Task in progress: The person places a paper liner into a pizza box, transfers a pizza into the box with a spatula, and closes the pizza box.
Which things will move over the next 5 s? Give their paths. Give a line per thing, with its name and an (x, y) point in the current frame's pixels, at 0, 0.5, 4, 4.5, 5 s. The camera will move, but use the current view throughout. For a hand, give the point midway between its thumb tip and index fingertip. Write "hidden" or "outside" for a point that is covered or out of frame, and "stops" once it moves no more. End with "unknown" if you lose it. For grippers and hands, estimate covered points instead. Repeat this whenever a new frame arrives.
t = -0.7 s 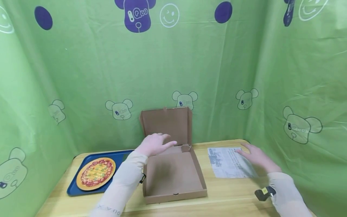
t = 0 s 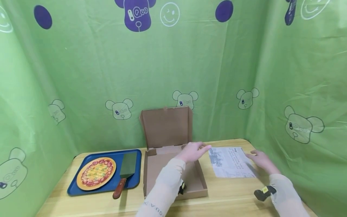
printed white paper liner: (230, 162) (230, 162) (222, 153) (207, 152) (187, 154)
left hand: (216, 145) (225, 153) (213, 157) (197, 156) (178, 157)
right hand: (257, 151) (259, 159) (248, 156) (234, 155) (216, 154)

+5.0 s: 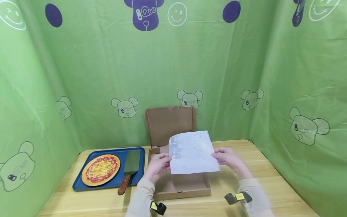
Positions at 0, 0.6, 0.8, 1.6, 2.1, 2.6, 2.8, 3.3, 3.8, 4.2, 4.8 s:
printed white paper liner: (192, 153) (179, 156) (178, 160) (176, 170) stops
left hand: (182, 156) (168, 159) (167, 162) (167, 168) (168, 167) (173, 160) (174, 155) (176, 153) (176, 154) (173, 150) (174, 160)
right hand: (219, 154) (206, 156) (205, 159) (203, 168) (202, 168) (197, 162) (196, 160) (197, 174) (196, 179) (195, 168) (194, 156)

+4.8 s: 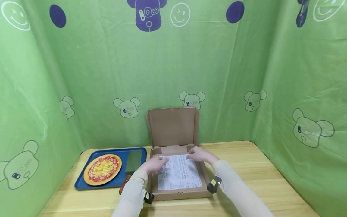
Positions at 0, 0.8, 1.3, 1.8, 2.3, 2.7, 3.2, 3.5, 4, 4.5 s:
left hand: (176, 160) (177, 170) (177, 162) (168, 156) (152, 151) (134, 147) (114, 148) (109, 151) (108, 155) (109, 156)
right hand: (196, 156) (193, 160) (193, 154) (195, 153) (190, 157) (178, 159) (149, 171) (136, 184) (128, 190) (132, 185)

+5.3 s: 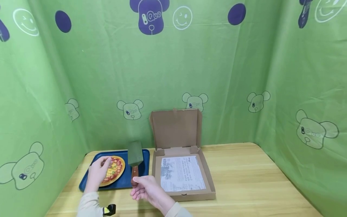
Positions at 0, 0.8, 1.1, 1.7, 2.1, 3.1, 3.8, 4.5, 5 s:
metal spatula with wooden handle: (136, 162) (137, 157) (137, 157) (134, 158) (133, 159) (130, 159) (134, 152) (140, 152) (145, 156)
left hand: (121, 156) (148, 160) (148, 160) (150, 159) (152, 158) (151, 158) (147, 159) (104, 154) (90, 161)
right hand: (141, 181) (147, 177) (148, 178) (158, 171) (158, 163) (162, 159) (168, 152) (174, 149) (177, 150)

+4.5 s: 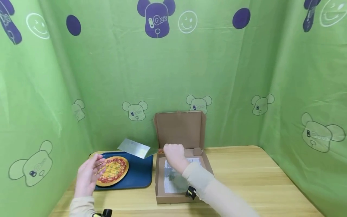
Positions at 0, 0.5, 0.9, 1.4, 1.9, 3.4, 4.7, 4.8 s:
metal spatula with wooden handle: (145, 152) (151, 157) (152, 161) (154, 164) (154, 166) (143, 163) (126, 172) (126, 172)
left hand: (110, 153) (96, 161) (93, 169) (94, 182) (95, 184) stops
right hand: (177, 150) (181, 151) (181, 152) (178, 156) (179, 156) (161, 140) (146, 165) (146, 166)

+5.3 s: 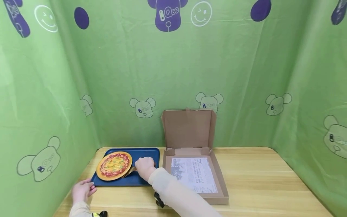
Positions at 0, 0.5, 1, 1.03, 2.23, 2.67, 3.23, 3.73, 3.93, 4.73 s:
metal spatula with wooden handle: (131, 171) (131, 170) (134, 169) (134, 169) (141, 167) (145, 167) (158, 165) (172, 162) (177, 162) (202, 162)
round toy pizza: (114, 166) (114, 166) (117, 165) (117, 165) (121, 164) (123, 164) (136, 161) (150, 159) (154, 158) (176, 158)
right hand: (149, 167) (150, 167) (152, 166) (153, 166) (163, 164) (168, 166) (180, 163) (195, 161) (199, 161) (225, 162)

